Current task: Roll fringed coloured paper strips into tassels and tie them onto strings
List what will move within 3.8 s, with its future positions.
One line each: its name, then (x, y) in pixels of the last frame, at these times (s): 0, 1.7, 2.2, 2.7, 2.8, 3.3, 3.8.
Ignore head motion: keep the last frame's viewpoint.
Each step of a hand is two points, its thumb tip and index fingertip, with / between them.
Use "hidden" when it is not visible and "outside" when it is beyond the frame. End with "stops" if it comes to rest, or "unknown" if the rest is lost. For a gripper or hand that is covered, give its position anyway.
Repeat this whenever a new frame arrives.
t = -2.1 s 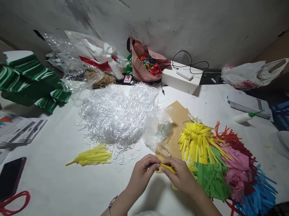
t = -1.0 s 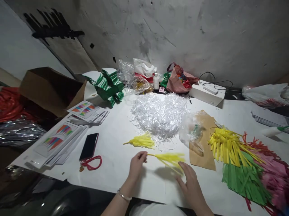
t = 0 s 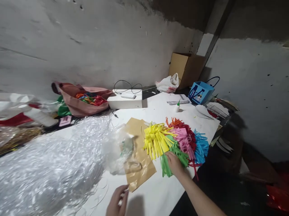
stack of yellow fringed paper: (158, 139) hidden (152, 143) stops
stack of green fringed paper: (174, 158) (172, 157) (173, 149) (166, 155) (165, 157) (163, 162) (163, 162)
right hand: (169, 156)/(164, 154) (173, 138)/(172, 138) (178, 134)/(177, 137) (170, 145)/(167, 146) (170, 146)/(167, 148) (163, 156)/(161, 154) (163, 161)/(164, 157)

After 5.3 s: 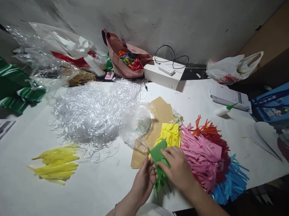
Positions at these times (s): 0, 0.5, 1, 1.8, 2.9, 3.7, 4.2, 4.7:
stack of green fringed paper: (160, 160) (163, 168) (161, 170) (164, 171) (161, 164) (165, 180) (152, 170) (168, 148)
light green fringed paper strip: hidden hidden hidden hidden hidden hidden (195, 182) outside
left hand: (151, 155)/(156, 160) (156, 165)/(163, 166) (157, 167)/(161, 169) (163, 172)/(167, 171) (154, 180)/(159, 173) (156, 187)/(170, 189) (147, 158)/(147, 153) (171, 136)/(167, 127)
right hand: (163, 155)/(162, 149) (164, 168)/(162, 171) (164, 176)/(159, 173) (168, 171)/(166, 175) (164, 178)/(165, 164) (176, 180)/(169, 178) (217, 181)/(210, 177) outside

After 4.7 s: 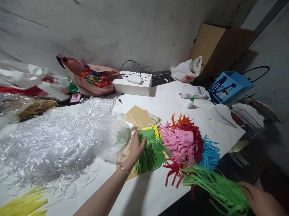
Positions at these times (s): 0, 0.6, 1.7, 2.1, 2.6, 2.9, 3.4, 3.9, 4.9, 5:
light green fringed paper strip: (219, 189) (151, 209) outside (97, 214) outside (97, 215) outside outside outside outside
left hand: (148, 138)/(143, 131) (138, 207)/(151, 191) outside outside outside outside outside outside outside outside
right hand: (240, 187)/(234, 186) outside outside outside outside outside outside outside outside outside

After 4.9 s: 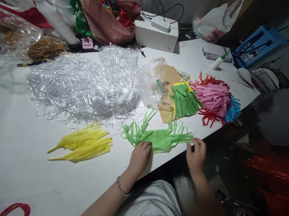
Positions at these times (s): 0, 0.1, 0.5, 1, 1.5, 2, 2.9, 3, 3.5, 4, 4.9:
left hand: (148, 149)/(152, 149) (148, 149)/(152, 148) (146, 140)/(147, 143) (147, 132)/(145, 135) (144, 134)/(145, 135) (152, 143)/(157, 141) (155, 141)/(158, 140) (148, 140)/(152, 138) (150, 140)/(152, 139) (148, 137)/(148, 138) (149, 133)/(149, 134)
right hand: (185, 144)/(187, 139) (169, 148)/(168, 143) (164, 141)/(163, 143) (165, 132)/(166, 135) (157, 151)/(155, 151) (160, 147)/(157, 142) (163, 140)/(160, 139) (164, 139)/(161, 140) (162, 139)/(161, 138) (164, 135)/(163, 137) (157, 136)/(156, 138)

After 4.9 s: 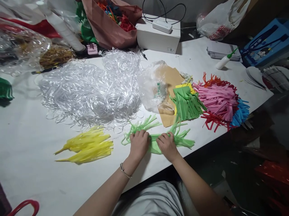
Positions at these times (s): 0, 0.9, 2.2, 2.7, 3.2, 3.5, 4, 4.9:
light green fringed paper strip: (154, 142) (155, 142) (152, 143) (153, 142) (156, 142) (156, 142) (154, 142) (161, 135)
left hand: (149, 137)/(149, 138) (148, 141)/(150, 142) (149, 140)/(150, 141) (149, 139)/(150, 140) (148, 137)/(149, 139) (148, 136)/(149, 137) (150, 136)/(151, 138) (151, 147)/(157, 144)
right hand: (158, 141)/(157, 142) (160, 141)/(159, 142) (154, 140)/(154, 141) (155, 139)/(155, 140) (164, 137)/(162, 139) (164, 136)/(162, 137) (156, 138)/(156, 139) (167, 117)/(166, 119)

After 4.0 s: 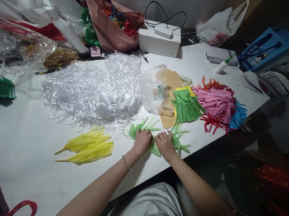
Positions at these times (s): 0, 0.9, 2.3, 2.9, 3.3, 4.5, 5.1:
light green fringed paper strip: (154, 143) (162, 136) (170, 123) (191, 110) (204, 107) outside (164, 201)
light green fringed paper strip: hidden hidden (153, 139) (159, 136) (184, 125) stops
left hand: (151, 137)/(151, 139) (151, 148)/(158, 145) (137, 142)/(140, 141) (137, 140)/(141, 137) (160, 126)/(157, 115) (204, 167)/(208, 164) (182, 179)/(174, 173)
right hand: (156, 139)/(156, 140) (167, 119)/(166, 120) (180, 110)/(178, 112) (208, 97)/(204, 100) (220, 98)/(217, 99) outside (186, 176)/(177, 173)

